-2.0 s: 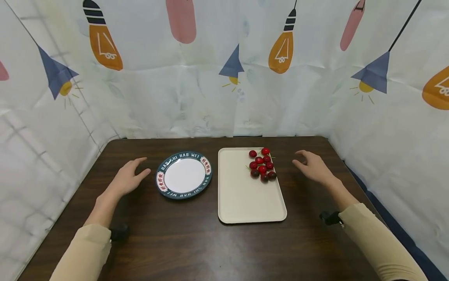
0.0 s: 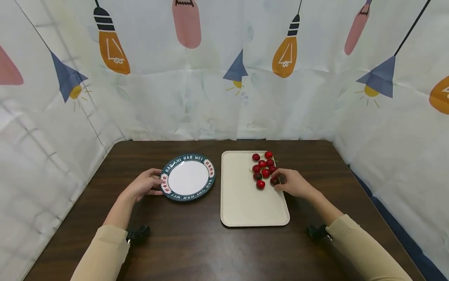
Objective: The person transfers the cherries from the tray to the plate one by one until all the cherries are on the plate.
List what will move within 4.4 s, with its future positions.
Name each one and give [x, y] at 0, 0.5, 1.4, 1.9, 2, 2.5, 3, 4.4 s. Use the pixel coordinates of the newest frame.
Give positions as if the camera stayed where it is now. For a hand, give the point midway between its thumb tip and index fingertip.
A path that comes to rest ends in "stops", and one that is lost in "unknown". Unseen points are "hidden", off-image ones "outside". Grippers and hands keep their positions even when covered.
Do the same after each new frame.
dark red cherry: [275, 181] [275, 179] [268, 169] [261, 168] [260, 168] [246, 170] [237, 171] [214, 175]
right hand: [268, 183] [269, 182] [262, 171] [253, 171] [251, 171] [239, 172] [230, 174] [204, 178]

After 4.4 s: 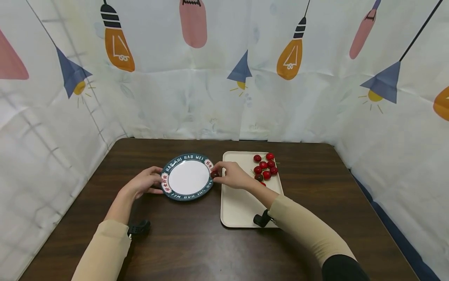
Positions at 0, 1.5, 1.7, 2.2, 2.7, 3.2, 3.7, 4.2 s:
dark red cherry: [215, 175] [185, 190] [190, 189] stops
right hand: [205, 178] [175, 185] [179, 183] [191, 177] [214, 169] [235, 168] [253, 169] [266, 170]

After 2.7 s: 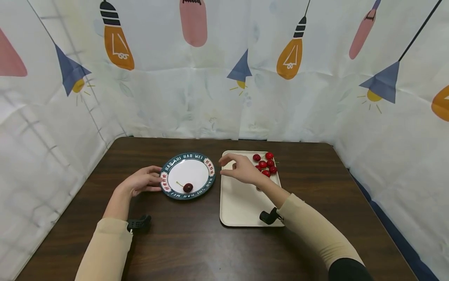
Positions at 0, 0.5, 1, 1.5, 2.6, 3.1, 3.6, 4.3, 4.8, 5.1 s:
red cherry: [273, 169] [273, 169] [273, 169] [273, 169] [272, 170] [272, 172] [272, 169] [270, 164] [263, 161] [256, 161]
right hand: [213, 168] [235, 167] [253, 168] [266, 169] [266, 170] [265, 173] [266, 170] [263, 165] [257, 163] [249, 162]

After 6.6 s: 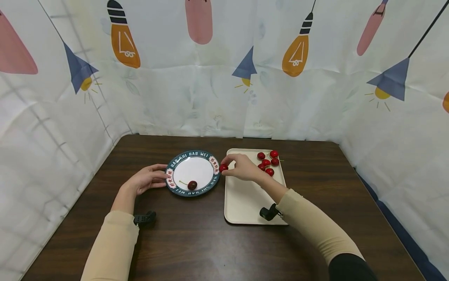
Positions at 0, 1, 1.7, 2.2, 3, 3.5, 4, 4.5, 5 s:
red cherry: [224, 168] [196, 174] stops
right hand: [214, 170] [205, 174] [221, 170] [237, 167] [260, 167] [268, 170] [264, 172] stops

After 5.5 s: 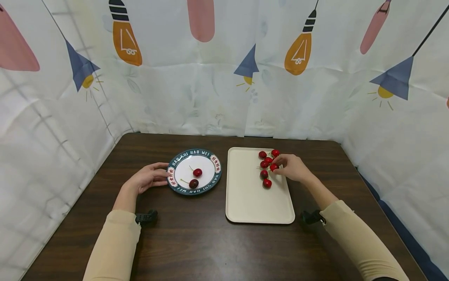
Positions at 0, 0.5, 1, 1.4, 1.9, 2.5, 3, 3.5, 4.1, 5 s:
red cherry: [274, 167] [273, 163] [274, 157] [268, 155] [254, 157] [241, 161] [230, 166] [219, 169] [204, 180] [204, 180]
right hand: [267, 169] [268, 164] [267, 159] [261, 156] [247, 157] [233, 162] [222, 167] [211, 170] [208, 170] [224, 168]

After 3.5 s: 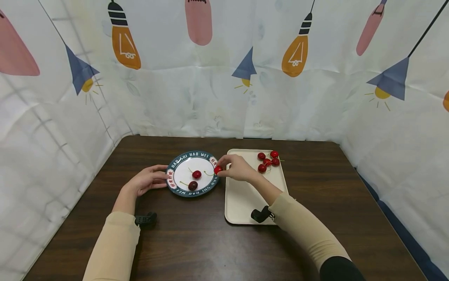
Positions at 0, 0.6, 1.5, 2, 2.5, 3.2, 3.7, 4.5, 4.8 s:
red cherry: [218, 170] [203, 182] stops
right hand: [209, 172] [207, 172] [223, 170] [236, 167] [250, 166] [258, 177] [259, 185] stops

